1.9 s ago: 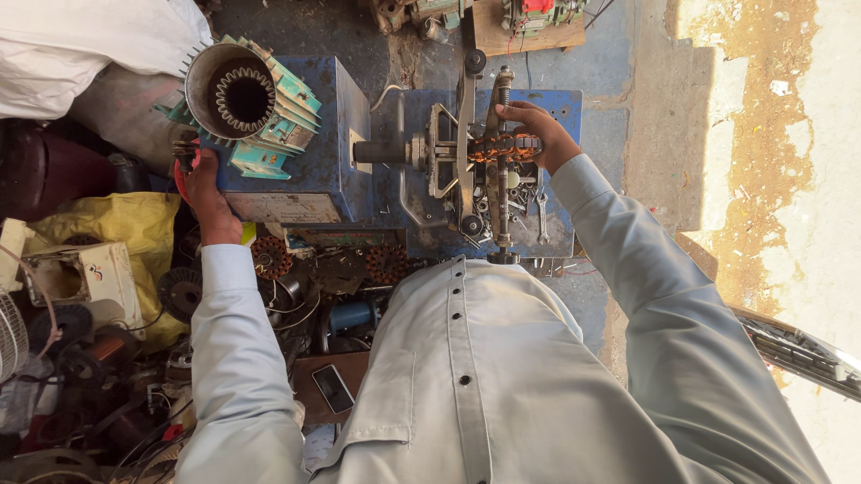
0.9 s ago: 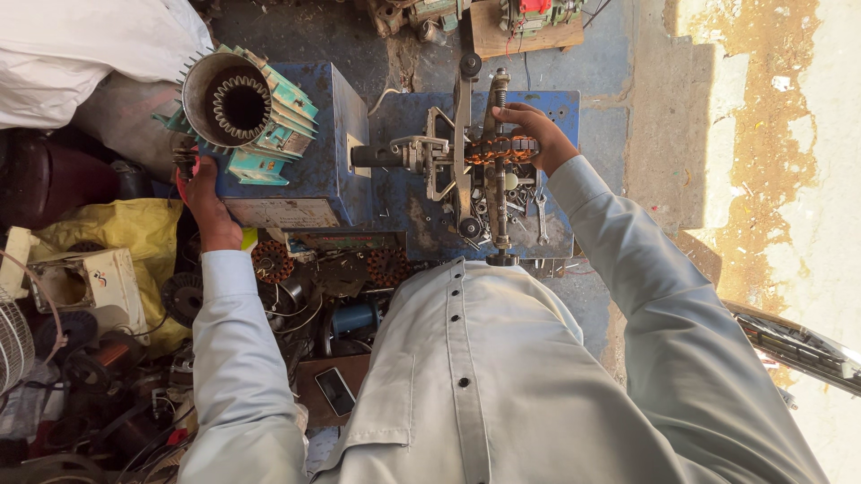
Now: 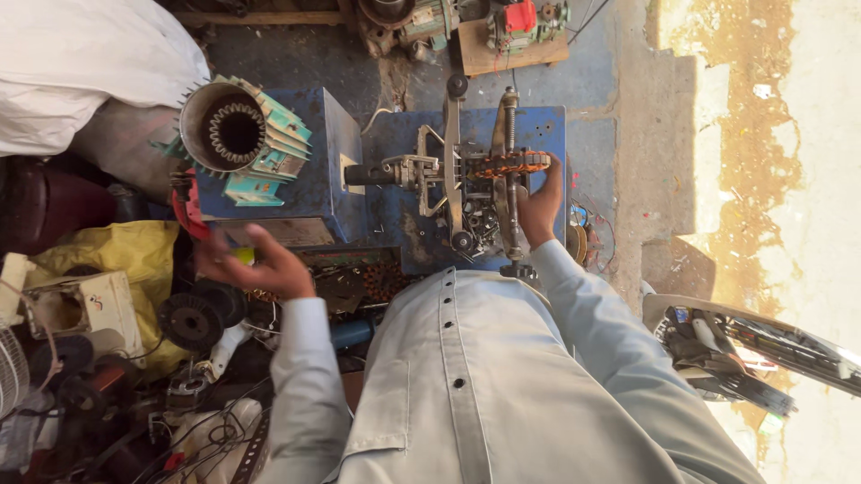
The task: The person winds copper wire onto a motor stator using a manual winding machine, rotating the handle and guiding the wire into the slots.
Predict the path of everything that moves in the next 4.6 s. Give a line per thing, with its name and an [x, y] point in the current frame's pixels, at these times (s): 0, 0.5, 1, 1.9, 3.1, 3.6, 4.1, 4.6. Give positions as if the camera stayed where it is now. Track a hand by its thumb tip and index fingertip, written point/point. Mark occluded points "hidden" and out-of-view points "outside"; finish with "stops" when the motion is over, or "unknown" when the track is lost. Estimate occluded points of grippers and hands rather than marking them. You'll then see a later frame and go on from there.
copper-wound stator: [511, 164] [503, 170] [513, 170] [510, 171] [504, 167] [495, 171] [495, 170] [486, 171]
left hand: [251, 228]/[223, 226] [468, 186]/[470, 154] [514, 135]/[501, 134] [484, 198]/[476, 197] [483, 111]/[479, 119] [481, 105]/[478, 112] [489, 103]/[480, 111] [489, 102]/[479, 113]
right hand: [511, 186]/[541, 155] [495, 179]/[518, 153] [510, 177]/[519, 153] [496, 210]/[497, 192] [512, 184]/[526, 167] [508, 167]/[500, 160] [516, 161]/[499, 164] [504, 163]/[490, 165]

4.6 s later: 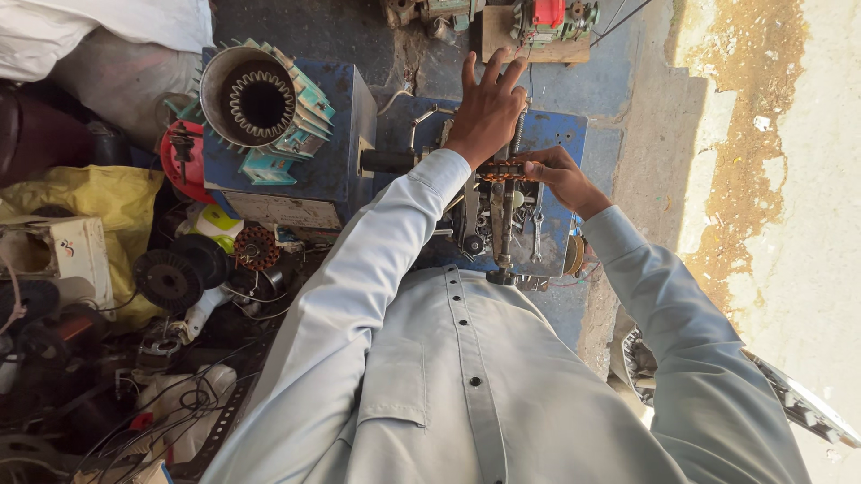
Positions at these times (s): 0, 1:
left hand: [520, 98]/[507, 108] [125, 165]/[140, 141]
right hand: [527, 164]/[509, 163] [559, 114]/[526, 134]

